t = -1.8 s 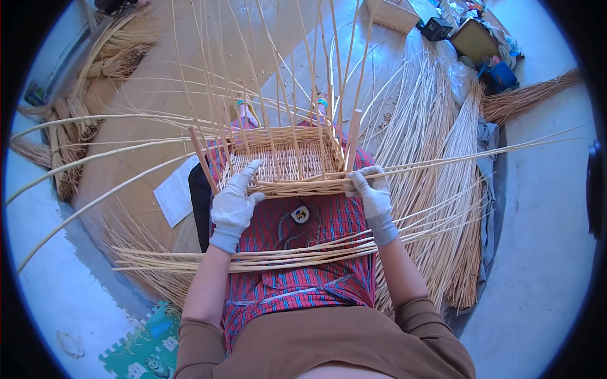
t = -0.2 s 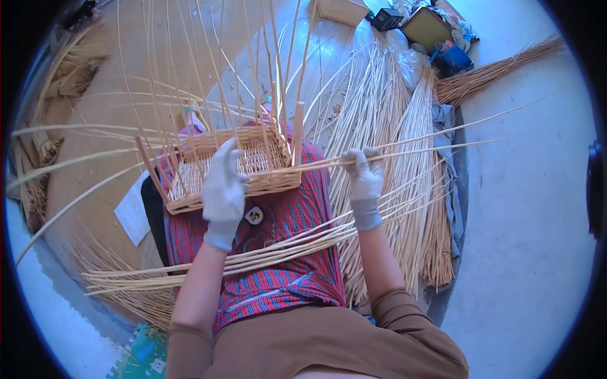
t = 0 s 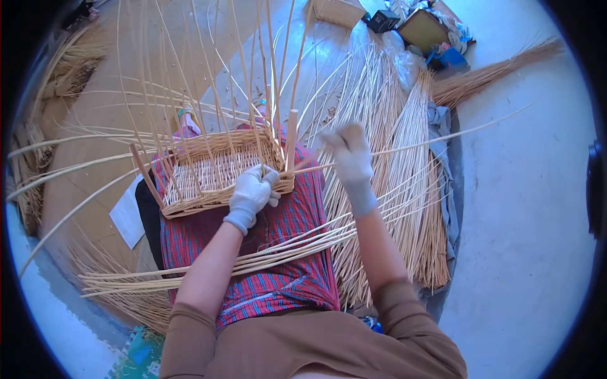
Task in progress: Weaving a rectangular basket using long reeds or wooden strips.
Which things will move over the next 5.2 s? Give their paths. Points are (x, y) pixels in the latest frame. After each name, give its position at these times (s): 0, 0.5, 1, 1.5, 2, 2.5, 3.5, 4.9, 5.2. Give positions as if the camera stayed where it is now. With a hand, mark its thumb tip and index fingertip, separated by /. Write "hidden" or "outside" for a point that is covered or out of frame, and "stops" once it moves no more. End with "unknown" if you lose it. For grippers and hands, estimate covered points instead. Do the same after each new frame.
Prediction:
rectangular wicker basket: (223, 172) (223, 172) (220, 170) (220, 170) (220, 170) (220, 170) (220, 170) (207, 171) (221, 171)
small tape measure: (246, 218) (243, 215) (241, 212) (235, 231) (229, 232) (316, 111) (313, 112) hidden hidden
long pale weaving reed: (332, 133) (335, 141) (353, 115) (353, 115) (353, 115) (353, 115) (353, 115) (220, 201) (164, 195)
left hand: (275, 168)/(275, 172) (271, 173)/(269, 166) (209, 227)/(212, 223) (235, 233)/(243, 226) (240, 236)/(238, 227) (134, 138)/(134, 128) (134, 141)/(135, 133) (278, 181)/(270, 154) (209, 165)/(212, 158)
right hand: (321, 132)/(325, 131) (302, 164)/(310, 157) (243, 215)/(234, 211) (234, 223)/(228, 212) (225, 241)/(223, 204) (304, 109)/(310, 106) (303, 113)/(290, 101) (257, 220)/(246, 211) (259, 157)/(275, 142)

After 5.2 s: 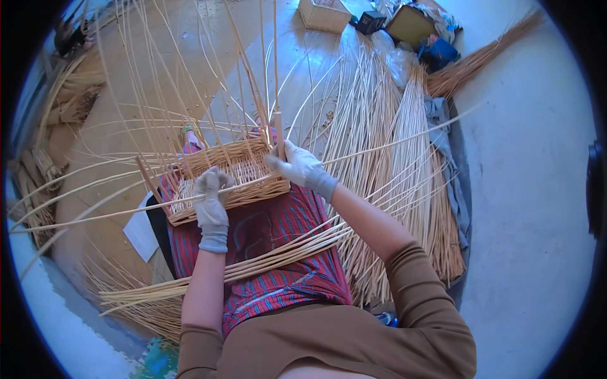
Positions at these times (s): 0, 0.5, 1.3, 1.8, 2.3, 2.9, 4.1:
long pale weaving reed: (175, 202) (305, 81) hidden hidden hidden hidden hidden
long pale weaving reed: hidden hidden (234, 200) (293, 177) (322, 174) (180, 116) (231, 106)
left hand: (215, 173)/(218, 167) (328, 102)/(311, 75) (167, 245)/(167, 242) (186, 220)/(182, 215) (217, 185)/(222, 193) (222, 191)/(225, 198) (255, 175)/(258, 186)
right hand: (261, 161)/(275, 147) (279, 153)/(286, 148) (262, 212)/(262, 205) (321, 166)/(319, 161) (306, 175)/(305, 173) (185, 123)/(180, 102) (238, 113)/(233, 93)

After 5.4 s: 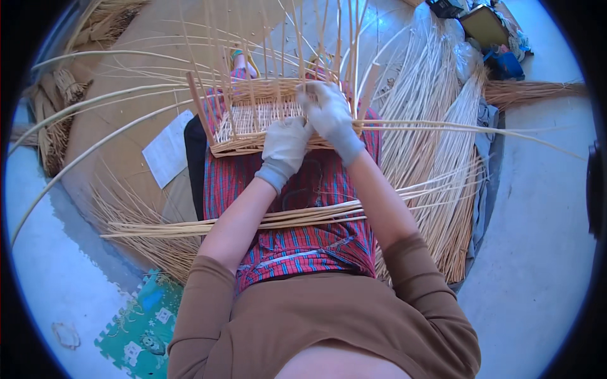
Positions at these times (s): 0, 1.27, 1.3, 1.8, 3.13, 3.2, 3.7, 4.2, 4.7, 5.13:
long pale weaving reed: hidden (384, 146) (384, 149) (391, 157) (334, 123) (370, 124) (393, 128) (280, 25) (424, 129) (388, 62)
left hand: (305, 145)/(310, 125) (216, 151)/(210, 134) (218, 152)/(212, 134) (214, 152)/(209, 136) (256, 128)/(255, 136) (256, 128)/(255, 134) (247, 114)/(239, 114) (289, 118)/(290, 135) (291, 101)/(287, 93) (338, 118)/(333, 127)
right hand: (302, 98)/(307, 91) (391, 143)/(393, 142) (393, 146)/(394, 145) (375, 152)/(376, 153) (315, 115)/(316, 101) (332, 125)/(319, 121) (356, 121)/(359, 117) (286, 48)/(284, 22) (399, 128)/(395, 128) (378, 64)/(388, 65)

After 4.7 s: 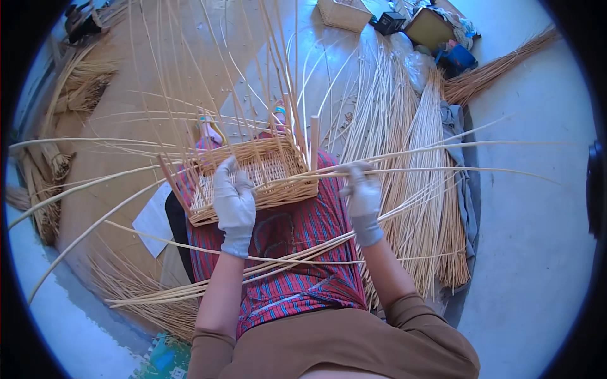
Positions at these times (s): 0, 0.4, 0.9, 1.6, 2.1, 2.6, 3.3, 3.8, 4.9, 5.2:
long pale weaving reed: (379, 158) (332, 104) (380, 115) stops
long pale weaving reed: (270, 260) (270, 260) (234, 256) (278, 217) (259, 354) (264, 339) (323, 179) (323, 167) (306, 199) (341, 168)
left hand: (249, 167)/(245, 159) (297, 170)/(296, 179) (149, 237)/(140, 220) (208, 249)/(210, 234) (162, 232)/(156, 216) (180, 206)/(186, 195) (164, 186)/(192, 196) (218, 211)/(204, 204) (212, 193)/(200, 205) (193, 189)/(192, 196)
right hand: (354, 165)/(350, 166) (321, 110)/(331, 109) (247, 349)/(243, 343) (250, 216)/(232, 228) (187, 327)/(175, 311) (206, 306)/(198, 295) (269, 188)/(278, 187) (261, 183)/(266, 178) (271, 195)/(269, 191) (297, 172)/(303, 169)

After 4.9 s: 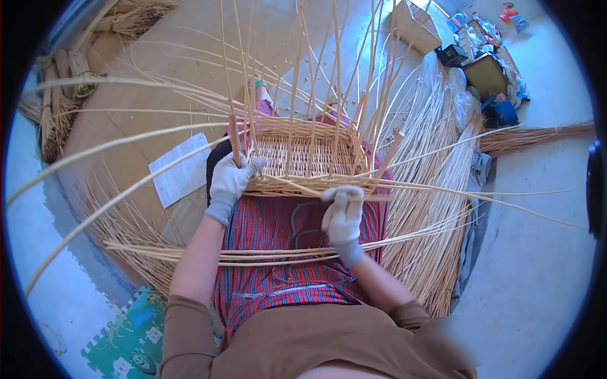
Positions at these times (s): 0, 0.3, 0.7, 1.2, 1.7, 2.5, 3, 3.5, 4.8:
bunch of spare reeds: (285, 256) (285, 256) (285, 256) (285, 256) (285, 256) (285, 256) (259, 243) (290, 232) (290, 232)
long pale weaving reed: (346, 197) (391, 180) (400, 163) (402, 185) (427, 183) hidden hidden hidden hidden
long pale weaving reed: hidden hidden hidden hidden hidden hidden (270, 236) (294, 218) (390, 187)
left hand: (263, 163)/(244, 171) (249, 153)/(243, 159) (289, 164)/(290, 173) (295, 168)/(290, 169) (319, 159)/(313, 150) (298, 182)/(297, 173) (199, 236)/(188, 219) (179, 216)/(177, 209) (239, 186)/(231, 167)
right hand: (338, 187)/(336, 183) (357, 172)/(362, 170) (349, 172)/(362, 164) (373, 169)/(367, 162) (389, 180)/(397, 175) (369, 204)/(363, 202) (315, 239)/(315, 233) (370, 206)/(373, 200) (371, 180)/(374, 181)

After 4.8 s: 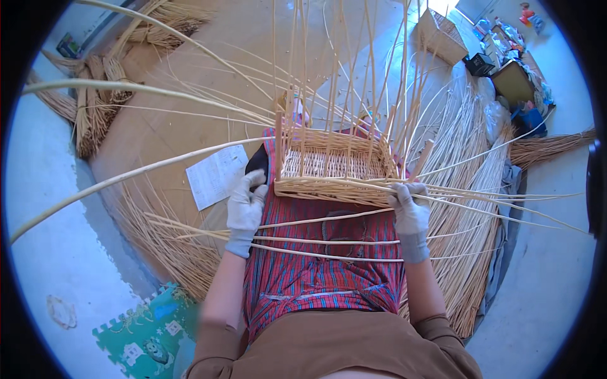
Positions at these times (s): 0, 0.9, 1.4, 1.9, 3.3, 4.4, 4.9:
rectangular wicker basket: (337, 168) (339, 165) (341, 165) (336, 164) (356, 169) (355, 175) (345, 169)
long pale weaving reed: (417, 196) (395, 175) (322, 94) (402, 195) (464, 196) hidden hidden
left hand: (273, 191)/(267, 172) (312, 180)/(308, 185) (309, 178)/(307, 186) (328, 172)/(310, 185) (362, 153)/(356, 142) (384, 206)/(403, 171) (396, 195)/(397, 167)
right hand: (400, 189)/(403, 190) (368, 171)/(377, 159) (317, 106)/(339, 82) (401, 186)/(386, 194) (449, 194)/(447, 193) (439, 165)/(434, 167) (372, 192)/(375, 165)

